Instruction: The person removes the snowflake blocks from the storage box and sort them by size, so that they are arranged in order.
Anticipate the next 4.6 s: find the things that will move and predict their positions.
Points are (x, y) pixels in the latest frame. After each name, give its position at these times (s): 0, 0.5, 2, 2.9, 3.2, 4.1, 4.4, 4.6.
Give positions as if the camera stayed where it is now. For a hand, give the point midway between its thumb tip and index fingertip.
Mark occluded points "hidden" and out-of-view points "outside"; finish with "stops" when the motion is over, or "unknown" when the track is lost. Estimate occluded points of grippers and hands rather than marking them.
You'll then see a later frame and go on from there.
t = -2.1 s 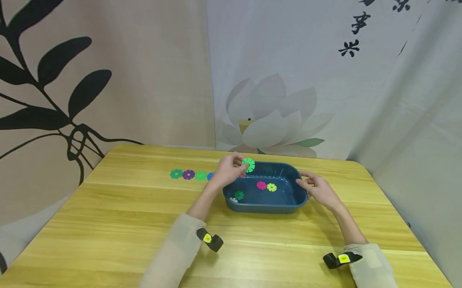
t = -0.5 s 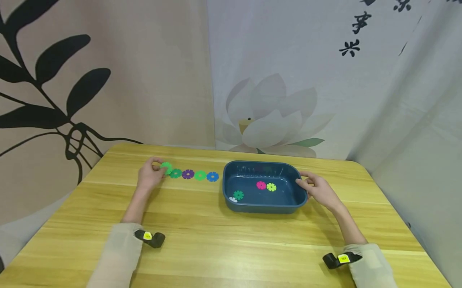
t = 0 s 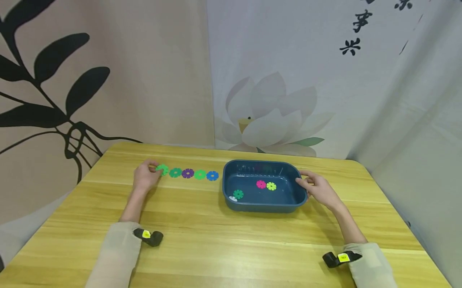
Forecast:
small dark green snowflake block: (238, 194) (238, 194) (238, 194) (247, 189) (250, 187) (252, 187) (254, 181) (255, 175)
left hand: (156, 168) (156, 167) (249, 180) (252, 187) (250, 180) (248, 187) (251, 182) (251, 178)

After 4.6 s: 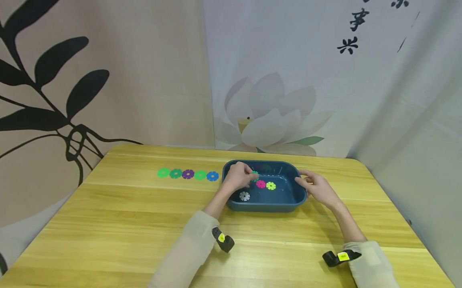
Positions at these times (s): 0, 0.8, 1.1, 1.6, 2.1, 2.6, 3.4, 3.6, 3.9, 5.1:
small dark green snowflake block: (255, 175) (230, 166) (215, 165) (190, 166) (163, 168) (150, 171) stops
left hand: (251, 178) (225, 166) (210, 165) (184, 166) (158, 168) (144, 169) (147, 171) (147, 171) (147, 168) (217, 166)

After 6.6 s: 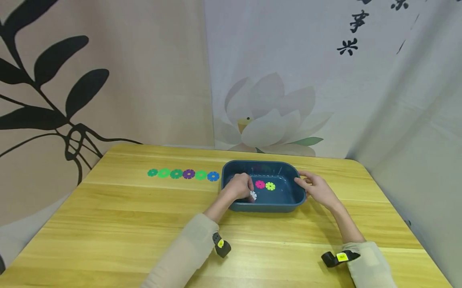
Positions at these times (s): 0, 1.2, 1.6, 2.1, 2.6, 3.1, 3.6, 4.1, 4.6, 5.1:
white snowflake block: (252, 195) (228, 171) (205, 169) (172, 168) (144, 169) stops
left hand: (248, 194) (224, 169) (200, 167) (168, 165) (140, 166) (136, 168) (136, 169) (140, 164) (168, 159) (206, 161)

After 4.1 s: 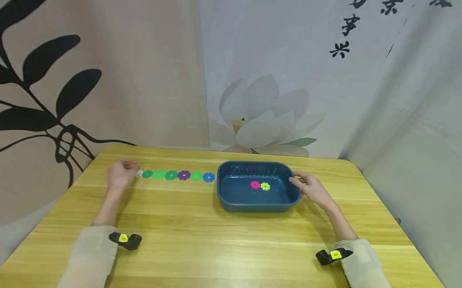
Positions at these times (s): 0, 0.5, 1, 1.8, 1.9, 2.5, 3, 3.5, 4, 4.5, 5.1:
pink snowflake block: (255, 185) (255, 185) (255, 185) (255, 185) (255, 185) (257, 185) (257, 190) (260, 185) (250, 175) (234, 169) (196, 167)
left hand: (133, 165) (163, 160) (202, 162) (243, 173) (246, 174) (253, 182) (251, 188) (256, 182) (246, 173) (229, 166) (189, 165)

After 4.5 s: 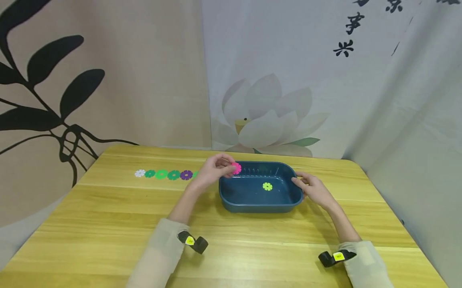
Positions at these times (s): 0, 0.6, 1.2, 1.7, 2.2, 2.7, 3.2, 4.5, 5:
pink snowflake block: (236, 169) (198, 167) (156, 167) (128, 171) stops
left hand: (231, 166) (191, 164) (151, 164) (122, 169) (121, 171) (122, 172) (125, 164) (214, 165) (243, 171)

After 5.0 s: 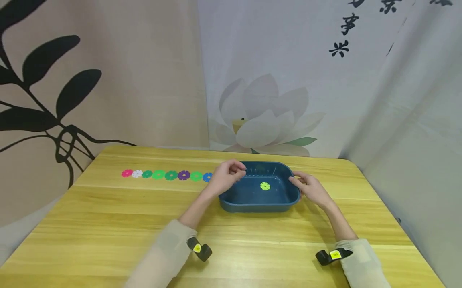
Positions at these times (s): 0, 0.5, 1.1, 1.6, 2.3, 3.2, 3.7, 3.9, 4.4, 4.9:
yellow snowflake block: (265, 186) (265, 186) (266, 186) (266, 187) (258, 174) (209, 161) (175, 168) (164, 167) (129, 167) (113, 173)
left hand: (241, 171) (257, 176) (264, 183) (261, 187) (254, 173) (205, 159) (169, 164) (158, 164) (125, 166) (107, 171)

